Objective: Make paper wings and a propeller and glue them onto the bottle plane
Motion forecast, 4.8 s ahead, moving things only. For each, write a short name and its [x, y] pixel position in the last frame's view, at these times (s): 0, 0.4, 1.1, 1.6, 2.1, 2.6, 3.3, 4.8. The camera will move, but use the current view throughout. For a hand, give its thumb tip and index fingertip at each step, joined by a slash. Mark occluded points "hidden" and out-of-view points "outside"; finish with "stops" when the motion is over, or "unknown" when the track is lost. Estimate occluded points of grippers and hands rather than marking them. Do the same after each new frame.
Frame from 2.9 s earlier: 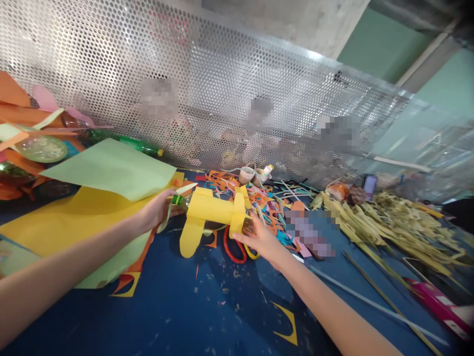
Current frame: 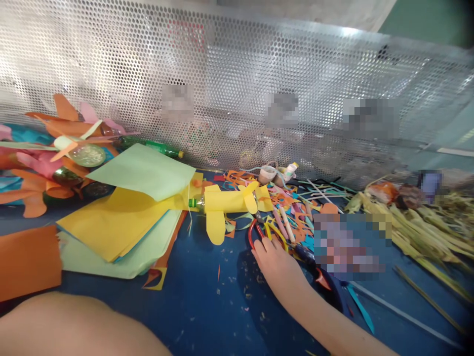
light green paper sheet: [144, 171] [144, 171] [140, 170] [144, 165] [200, 133] [190, 276] [191, 303] [224, 256]
right hand: [257, 248]/[257, 250] [257, 250]/[256, 253] [255, 250]/[255, 251] [255, 250]/[256, 251] [248, 252]/[252, 228] unknown

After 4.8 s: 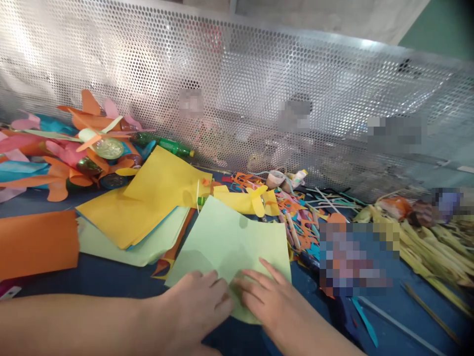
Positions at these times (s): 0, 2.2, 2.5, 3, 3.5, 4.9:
right hand: [245, 307]/[234, 300] [269, 279]/[274, 271] [268, 282]/[272, 271] [270, 280]/[274, 274] [270, 277]/[273, 272] [268, 278]/[268, 281]

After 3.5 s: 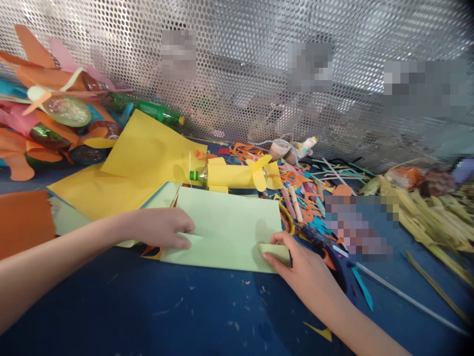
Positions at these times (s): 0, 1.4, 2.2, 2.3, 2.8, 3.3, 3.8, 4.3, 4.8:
left hand: [189, 241]/[184, 244] [224, 340]/[248, 276] [226, 338]/[247, 275] [227, 336]/[247, 275] [230, 331]/[251, 274] [229, 336]/[249, 276] unknown
right hand: [269, 253]/[273, 248] [267, 254]/[268, 256] [267, 254]/[268, 255] [267, 254]/[268, 254] [267, 252]/[265, 252] [254, 286]/[244, 284] [254, 282]/[244, 278] [258, 277]/[250, 281] [267, 274]/[259, 283]

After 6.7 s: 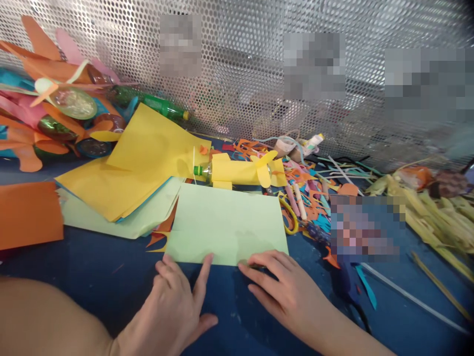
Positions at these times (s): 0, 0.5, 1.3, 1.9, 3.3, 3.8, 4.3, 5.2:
light green paper sheet: [228, 225] [229, 225] [229, 225] [228, 225] [228, 230] [254, 204] [249, 226] [242, 214]
left hand: [201, 303]/[210, 258] [199, 301]/[172, 258] [203, 306]/[166, 277] [215, 305]/[211, 267] [212, 193]/[230, 217] [189, 169]/[220, 198] [234, 233]/[245, 218] [226, 203]/[227, 205]
right hand: [254, 285]/[240, 269] [272, 271]/[268, 283] [300, 271]/[287, 278] [261, 279]/[246, 266] [266, 265]/[260, 249] [334, 251]/[331, 242] [301, 232]/[296, 224] [292, 235]/[282, 224]

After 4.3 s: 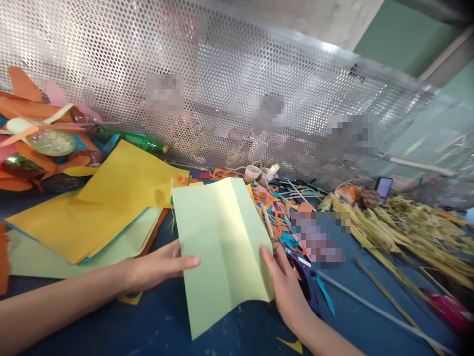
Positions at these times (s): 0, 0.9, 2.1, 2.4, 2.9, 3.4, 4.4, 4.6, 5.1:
light green paper sheet: [220, 249] [214, 238] [198, 220] [200, 222] [204, 221] [203, 219] [179, 178] [188, 156] [196, 121]
scissors with red and yellow handles: [253, 234] [253, 234] [253, 234] [253, 234] [253, 266] [258, 268] [256, 261] [254, 238] [240, 209]
left hand: [203, 256]/[215, 242] [198, 229]/[201, 231] [188, 224]/[176, 218] [189, 223]/[187, 222] [185, 220]/[186, 217] [185, 219]/[187, 220] [163, 189]/[166, 183] [167, 165]/[171, 162] [168, 118]/[174, 127]
right hand: [263, 249]/[261, 242] [255, 252]/[249, 244] [251, 265]/[248, 271] [260, 266]/[253, 261] [252, 263]/[256, 255] [252, 264]/[252, 257] [264, 277]/[238, 266] [259, 252]/[238, 251] [244, 217]/[225, 220]

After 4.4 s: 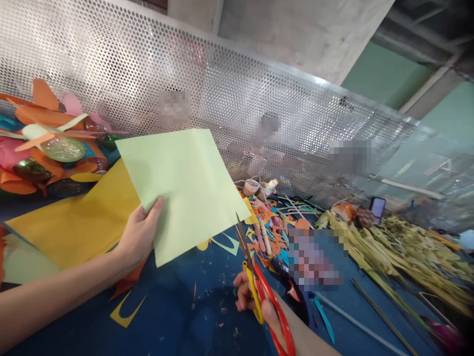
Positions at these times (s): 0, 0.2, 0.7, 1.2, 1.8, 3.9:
light green paper sheet: [184, 190] [194, 169] [204, 139] [207, 143] [207, 137] [211, 133]
scissors with red and yellow handles: [256, 277] [254, 253] [242, 224] [245, 232] [258, 231] [251, 231]
left hand: [169, 199]/[171, 194] [175, 178]/[178, 174] [181, 136]/[184, 143] [184, 137]/[186, 141] [180, 133]/[183, 139] [183, 133]/[185, 137]
right hand: [264, 295]/[237, 282] [260, 268]/[238, 266] [247, 232]/[227, 233] [255, 246]/[225, 234] [289, 255]/[245, 250] [249, 253]/[230, 258]

